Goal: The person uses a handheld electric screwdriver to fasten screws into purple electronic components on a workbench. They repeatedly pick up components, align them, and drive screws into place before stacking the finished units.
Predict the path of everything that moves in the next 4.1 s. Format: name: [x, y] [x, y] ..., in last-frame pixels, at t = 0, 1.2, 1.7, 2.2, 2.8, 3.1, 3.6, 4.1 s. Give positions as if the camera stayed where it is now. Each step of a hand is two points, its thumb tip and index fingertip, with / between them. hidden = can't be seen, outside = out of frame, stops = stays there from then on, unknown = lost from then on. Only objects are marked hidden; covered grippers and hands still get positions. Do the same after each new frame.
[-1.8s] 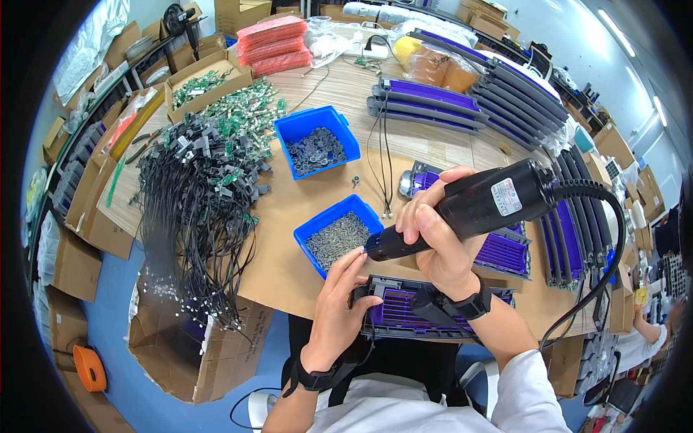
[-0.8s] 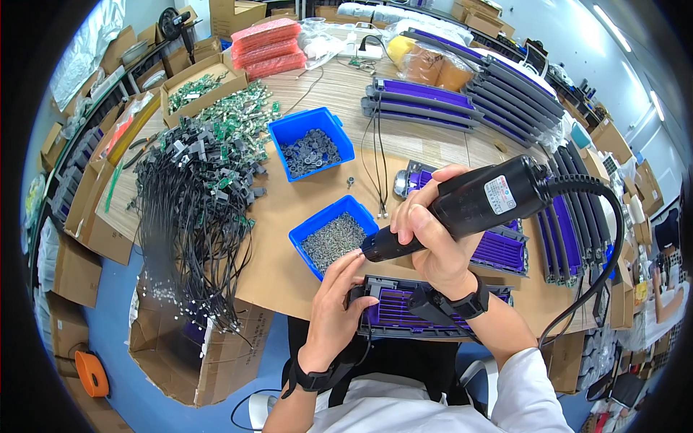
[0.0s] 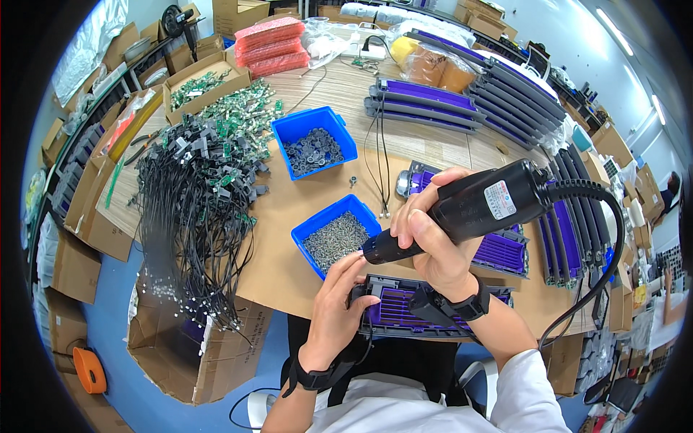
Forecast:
black electric screwdriver: [460, 210] [491, 235] [485, 238] [472, 251] [465, 244] [458, 195] [429, 191] [455, 190]
left hand: [376, 299]/[368, 257] [378, 298]/[375, 277] [377, 297]/[374, 277] [377, 298]/[374, 275] [375, 298]/[373, 276] [375, 297]/[373, 275] [378, 297]/[374, 276] [375, 296]/[363, 256]
right hand: [407, 217]/[435, 173] [413, 264]/[429, 212] [411, 268]/[427, 215] [401, 287]/[408, 241] [401, 277]/[418, 228] [400, 206]/[421, 162] [383, 201]/[400, 166] [408, 191]/[430, 157]

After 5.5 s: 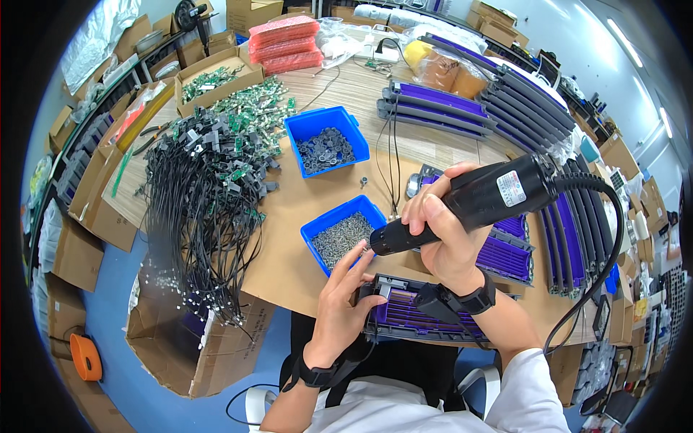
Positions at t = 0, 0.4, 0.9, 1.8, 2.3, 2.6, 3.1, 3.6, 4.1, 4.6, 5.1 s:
black electric screwdriver: [471, 201] [469, 206] [473, 210] [507, 208] [478, 253] [470, 257] [496, 229] [492, 226] [466, 245] [451, 241] [436, 232]
left hand: [384, 299]/[374, 250] [383, 299]/[372, 252] [383, 299]/[373, 254] [383, 299]/[381, 274] [382, 296]/[381, 271] [382, 295]/[380, 272] [383, 296]/[384, 273] [384, 296]/[384, 272] [384, 294]/[377, 274] stops
right hand: [426, 201]/[449, 166] [418, 211]/[443, 171] [416, 216]/[445, 175] [441, 217]/[471, 172] [400, 270]/[424, 226] [399, 270]/[430, 227] [442, 232]/[473, 190] [435, 233]/[463, 190] [395, 265]/[421, 219] [380, 264]/[397, 221] [372, 271]/[386, 226]

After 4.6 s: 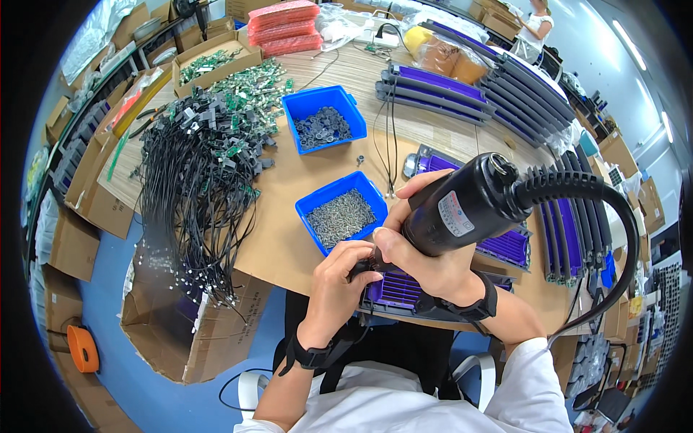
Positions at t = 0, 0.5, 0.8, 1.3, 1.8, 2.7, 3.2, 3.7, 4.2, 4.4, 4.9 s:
black electric screwdriver: [449, 212] [434, 204] [426, 212] [503, 205] [560, 281] [605, 316] [596, 316] [595, 300] [495, 260] [493, 276] [478, 301]
purple grille with gray frame: [420, 293] [425, 294] [425, 297] [433, 290] [438, 306] [516, 102] [434, 69] [428, 82] [441, 75] stops
purple grille with gray frame: [493, 241] [493, 241] [493, 241] [493, 241] [493, 241] [493, 241] [493, 241] [493, 241] [520, 216] [513, 237] [493, 282]
left hand: [380, 275]/[372, 252] [379, 278]/[373, 254] [379, 278]/[372, 254] [385, 280]/[376, 245] [390, 297]/[386, 277] [466, 45]/[460, 26] [391, 37]/[388, 29] [385, 57]/[371, 52] [484, 45]/[463, 15] [298, 70]/[294, 54] [247, 152]/[229, 146]
right hand: [377, 235]/[395, 191] [368, 243]/[383, 196] [362, 248]/[376, 207] [437, 231]/[456, 186] [525, 281]/[542, 259] [586, 305]/[603, 292] [574, 303]/[594, 288] [567, 286]/[583, 271] [502, 265]/[502, 249] [499, 280]/[497, 264] [479, 309]/[482, 290]

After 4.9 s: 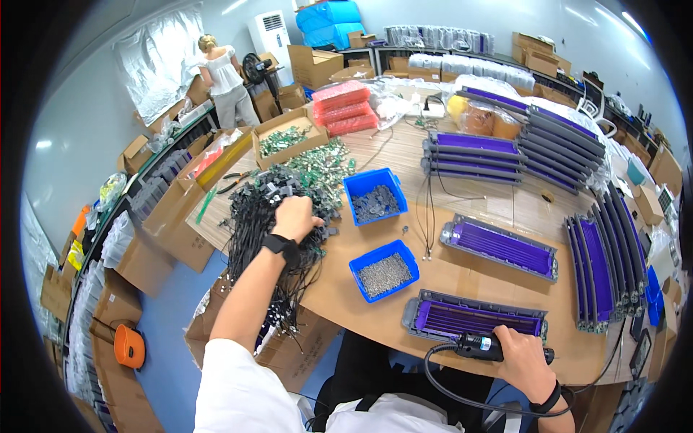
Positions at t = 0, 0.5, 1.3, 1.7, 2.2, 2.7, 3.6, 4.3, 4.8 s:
black electric screwdriver: [498, 349] [496, 348] [502, 331] [451, 319] [445, 297] [424, 279] [434, 290] [435, 292] [428, 288]
purple grille with gray frame: [475, 322] [476, 323] [446, 332] [446, 332] [446, 332] [475, 321] [450, 326] [454, 323] [449, 316]
small gray part with black wire: [317, 222] [250, 117] [331, 337] [365, 327] [399, 315] [426, 305] hidden hidden hidden
left hand: [318, 220]/[304, 214] [247, 120]/[246, 108] [315, 334]/[328, 324] [423, 334]/[432, 322] [416, 316]/[423, 299] [416, 322]/[419, 316] [432, 321]/[428, 300] [428, 323]/[430, 303] [421, 319]/[428, 302]
right hand: [500, 357]/[501, 338] [496, 361]/[503, 339] [501, 350]/[505, 320] [445, 339]/[450, 303] [439, 317]/[444, 281] [444, 293]/[440, 269] [440, 308]/[441, 280] stops

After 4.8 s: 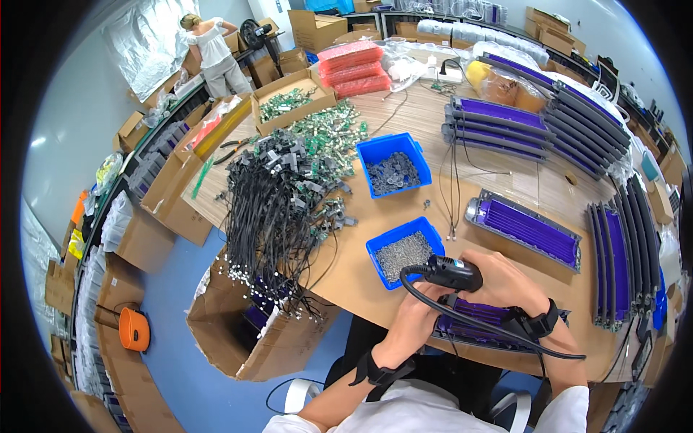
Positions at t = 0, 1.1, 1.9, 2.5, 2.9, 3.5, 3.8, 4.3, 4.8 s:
black electric screwdriver: [455, 274] [544, 215] [488, 222] [494, 224] [490, 224] [505, 222] [527, 220] [534, 229] [535, 230]
purple grille with gray frame: [493, 322] [498, 319] [502, 317] [502, 316] [502, 315] [504, 316] [504, 315] [509, 317] [512, 316]
left hand: [443, 307]/[453, 289] [448, 309]/[451, 290] [448, 310]/[452, 289] [446, 310]/[451, 290] [447, 310]/[451, 291] [446, 311]/[451, 287] [443, 309]/[444, 274] [443, 310]/[448, 272] [446, 311]/[451, 278]
right hand: [466, 295]/[466, 268] [495, 223]/[512, 183] [452, 224]/[469, 196] [456, 224]/[472, 193] [454, 226]/[470, 197] [466, 220]/[484, 190] [489, 215]/[507, 187] [497, 222]/[516, 197] [498, 227]/[514, 197]

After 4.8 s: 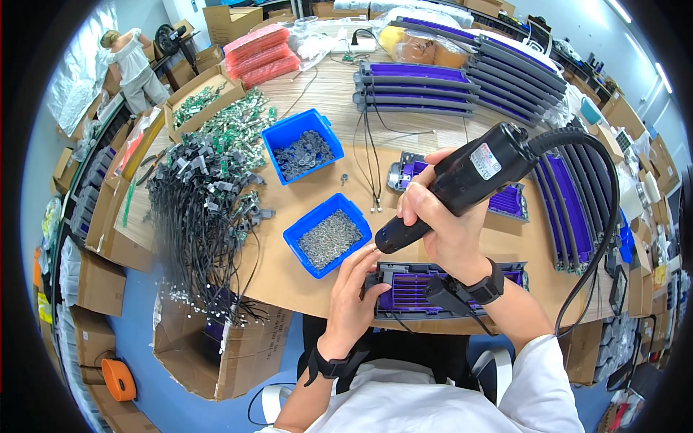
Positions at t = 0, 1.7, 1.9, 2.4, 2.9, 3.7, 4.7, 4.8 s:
black electric screwdriver: [460, 185] [469, 219] [465, 224] [444, 203] [443, 209] [473, 185] [408, 186] [405, 186]
right hand: [413, 189]/[427, 153] [406, 264]/[415, 222] [403, 269]/[414, 228] [406, 271]/[402, 229] [398, 266]/[398, 219] [400, 223]/[410, 176] [364, 199]/[374, 165] [364, 199]/[374, 166]

